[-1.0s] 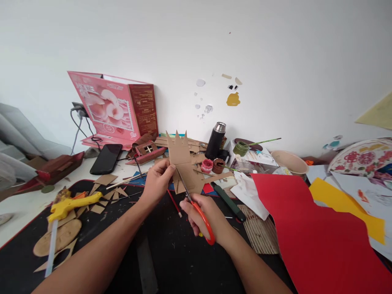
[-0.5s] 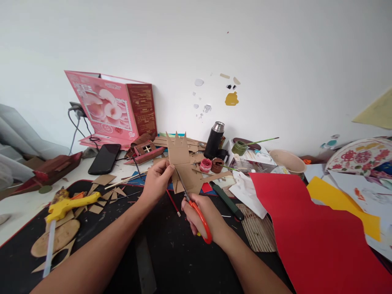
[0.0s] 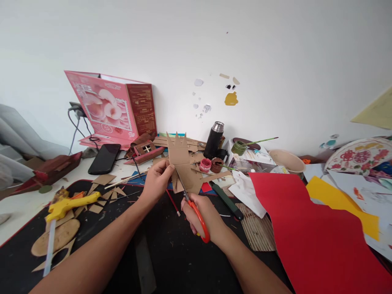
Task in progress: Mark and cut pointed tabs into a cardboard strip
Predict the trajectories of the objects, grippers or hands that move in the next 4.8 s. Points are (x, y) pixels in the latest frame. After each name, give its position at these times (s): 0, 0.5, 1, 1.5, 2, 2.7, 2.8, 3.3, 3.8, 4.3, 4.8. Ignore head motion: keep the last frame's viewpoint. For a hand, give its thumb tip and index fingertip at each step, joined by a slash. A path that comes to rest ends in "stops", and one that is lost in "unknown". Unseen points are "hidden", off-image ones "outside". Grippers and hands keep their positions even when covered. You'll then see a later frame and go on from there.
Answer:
cardboard strip with pointed tabs: (181, 163) (181, 163) (181, 164) (158, 150) (178, 161) (204, 167) (204, 167) (204, 168) (206, 165) (197, 170) (161, 148)
scissors with orange and yellow handles: (191, 207) (191, 206) (190, 205) (187, 207) (206, 190) (215, 189) (215, 189) (214, 190) (218, 190) (211, 194) (197, 199)
left hand: (178, 165)/(169, 175) (178, 165)/(170, 175) (178, 165)/(170, 174) (159, 155)/(151, 165) (172, 162)/(165, 169) (193, 184)/(185, 193) (194, 186)/(185, 194) (193, 190)/(185, 194) (180, 174)/(183, 176) (188, 175)/(181, 186) (163, 152)/(160, 158)
right hand: (180, 203)/(183, 211) (180, 203)/(183, 211) (178, 203)/(182, 210) (173, 207)/(177, 212) (195, 179)/(195, 190) (203, 175)/(207, 184) (203, 175)/(207, 184) (204, 177)/(207, 187) (207, 175)/(209, 184) (197, 181)/(199, 189) (186, 188)/(184, 194)

